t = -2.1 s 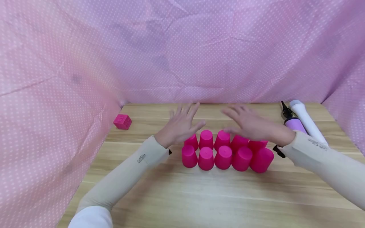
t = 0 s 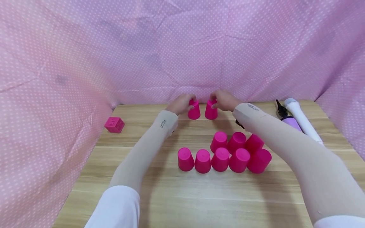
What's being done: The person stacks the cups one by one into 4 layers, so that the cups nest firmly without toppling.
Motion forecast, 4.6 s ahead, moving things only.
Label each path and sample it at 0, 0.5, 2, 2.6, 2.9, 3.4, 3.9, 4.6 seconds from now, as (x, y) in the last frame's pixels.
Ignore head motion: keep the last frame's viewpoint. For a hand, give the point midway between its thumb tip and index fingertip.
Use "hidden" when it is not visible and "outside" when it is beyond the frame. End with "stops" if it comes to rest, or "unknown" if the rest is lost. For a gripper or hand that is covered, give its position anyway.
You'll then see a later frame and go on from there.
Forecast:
pink plastic cup: (219, 141) (219, 141) (219, 142) (188, 115) (175, 112) (178, 110) stops
pink plastic cup: (237, 141) (237, 141) (236, 142) (236, 118) (231, 112) stops
left hand: (194, 105) (194, 106) (220, 143) (186, 113) (173, 108) (175, 106) (175, 107) (181, 141)
right hand: (211, 105) (212, 104) (240, 142) (242, 115) (235, 107) (232, 104) (232, 104) (253, 132)

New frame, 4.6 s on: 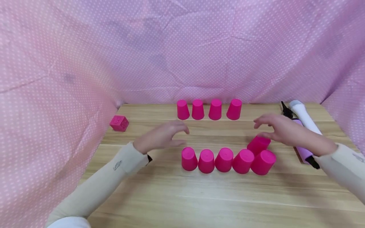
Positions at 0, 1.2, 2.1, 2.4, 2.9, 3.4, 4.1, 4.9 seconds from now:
pink plastic cup: (258, 144) (259, 140) (230, 97) stops
pink plastic cup: (189, 159) (189, 156) (190, 97) (192, 96) stops
left hand: (185, 140) (188, 154) (191, 91) (192, 90) (190, 89) (196, 118) (208, 156) (206, 162)
right hand: (258, 133) (265, 139) (231, 92) (228, 89) (230, 89) (234, 119) (228, 158) (227, 161)

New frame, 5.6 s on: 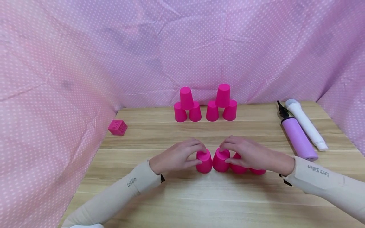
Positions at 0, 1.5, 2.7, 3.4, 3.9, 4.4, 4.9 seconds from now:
pink plastic cup: (204, 161) (189, 89) (192, 78) stops
pink plastic cup: (221, 160) (209, 97) (203, 97) stops
left hand: (203, 161) (186, 82) (192, 69) (190, 70) (194, 89) (218, 127) (239, 152)
right hand: (223, 160) (210, 94) (202, 91) (204, 89) (218, 96) (239, 118) (257, 150)

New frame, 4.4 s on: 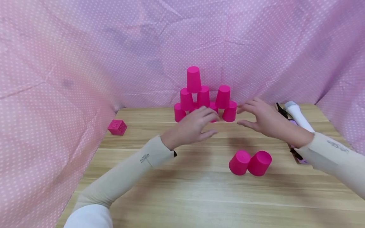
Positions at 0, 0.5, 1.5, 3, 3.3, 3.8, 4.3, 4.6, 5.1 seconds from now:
pink plastic cup: (239, 163) (239, 163) (240, 164) (222, 143) (212, 125) (193, 86) (191, 65) (191, 58) (199, 50)
pink plastic cup: (259, 163) (259, 163) (259, 164) (247, 149) (239, 134) (227, 90) (216, 78) stops
left hand: (218, 127) (239, 153) (242, 164) (223, 142) (210, 123) (190, 80) (188, 57) (189, 48) (200, 38)
right hand: (239, 119) (257, 151) (265, 162) (254, 149) (249, 132) (232, 87) (217, 72) (214, 70) (214, 70)

